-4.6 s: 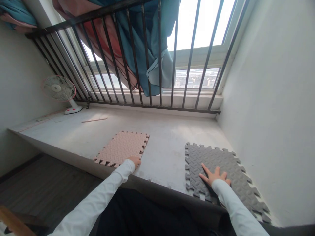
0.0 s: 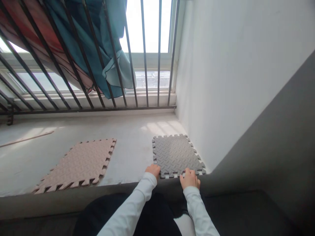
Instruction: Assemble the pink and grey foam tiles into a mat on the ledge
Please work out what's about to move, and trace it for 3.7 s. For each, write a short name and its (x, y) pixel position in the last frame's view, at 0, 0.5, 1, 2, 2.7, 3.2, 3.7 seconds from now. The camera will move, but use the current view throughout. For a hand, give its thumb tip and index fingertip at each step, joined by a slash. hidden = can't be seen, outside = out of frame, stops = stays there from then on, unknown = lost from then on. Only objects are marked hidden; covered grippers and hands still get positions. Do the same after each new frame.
grey foam tile: (175, 154) (176, 153) (168, 154) (83, 162) (81, 161) stops
left hand: (157, 176)/(159, 172) (159, 169)/(162, 163) (164, 167)/(167, 158) (57, 184)/(75, 172) (80, 177)/(91, 168) (89, 185)/(106, 169) (96, 179)/(102, 178)
right hand: (182, 175)/(183, 172) (186, 169)/(190, 165) (168, 169)/(168, 161) (168, 190)/(170, 187) (165, 188)/(165, 186) stops

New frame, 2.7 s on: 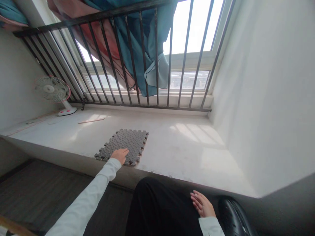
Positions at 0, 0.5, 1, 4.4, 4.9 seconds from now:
left hand: (124, 157)/(130, 152) (129, 166)/(141, 157) (134, 163)/(137, 164) unknown

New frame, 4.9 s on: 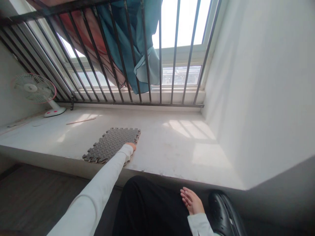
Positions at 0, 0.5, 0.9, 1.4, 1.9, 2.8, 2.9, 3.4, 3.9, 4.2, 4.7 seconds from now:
grey foam tile: hidden (115, 145) (115, 146) (115, 146) (115, 146) (114, 145) (114, 145) (117, 143) (175, 161) (175, 160) (195, 158)
right hand: (184, 190)/(184, 189) (184, 190)/(184, 189) (185, 191)/(184, 189) (188, 193)/(189, 191) (187, 192)/(188, 190) (188, 192)/(188, 190) (188, 192)/(188, 190) (186, 192)/(187, 190) (206, 185)/(205, 183) (202, 184)/(204, 184) (231, 186)/(231, 184)

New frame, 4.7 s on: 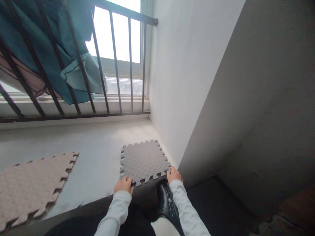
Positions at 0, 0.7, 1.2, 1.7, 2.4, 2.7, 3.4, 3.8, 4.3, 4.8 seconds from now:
pink foam tile: (32, 187) (32, 187) (32, 187) (32, 187) (32, 187) (32, 187) (12, 195) (84, 169) (100, 171) (98, 172)
left hand: (130, 189)/(130, 179) (136, 183)/(136, 178) (136, 183)/(138, 181) (137, 185)/(138, 181) (137, 182)/(139, 180) (101, 184)/(105, 176) (56, 190)/(60, 189) (111, 172)/(114, 166) (127, 178)/(129, 171) (126, 178)/(129, 174)
right hand: (169, 172)/(169, 170) (169, 182)/(170, 169) (169, 180)/(170, 169) (164, 171)/(166, 166) (170, 172)/(169, 167) (153, 174)/(156, 167) (150, 174)/(155, 168) stops

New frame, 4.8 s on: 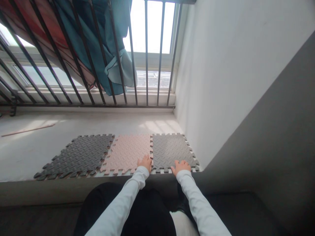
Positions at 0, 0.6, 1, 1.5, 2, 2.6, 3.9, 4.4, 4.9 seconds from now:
left hand: (150, 164)/(152, 161) (155, 170)/(153, 161) (154, 162)/(152, 158) (153, 156)/(154, 153) (153, 150)/(153, 146) (154, 142)/(153, 137) (136, 157)/(133, 150) (113, 168)/(115, 165) (88, 177)/(97, 167)

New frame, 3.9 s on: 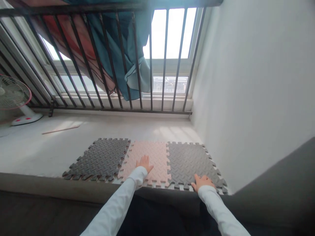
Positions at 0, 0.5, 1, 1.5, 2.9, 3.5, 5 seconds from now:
grey foam tile: (101, 158) (101, 158) (100, 158) (100, 158) (154, 149) (179, 137) (181, 132)
left hand: (152, 166)/(148, 158) (129, 176)/(130, 172) (106, 182)/(114, 173) (109, 172)/(113, 170) (148, 164)/(138, 152) (167, 147)/(169, 144) (173, 151)/(172, 146)
right hand: (193, 182)/(196, 178) (193, 182)/(197, 178) (193, 181)/(196, 177) (193, 182)/(197, 178) (195, 185)/(198, 179) (193, 185)/(196, 178) (200, 146)/(197, 143)

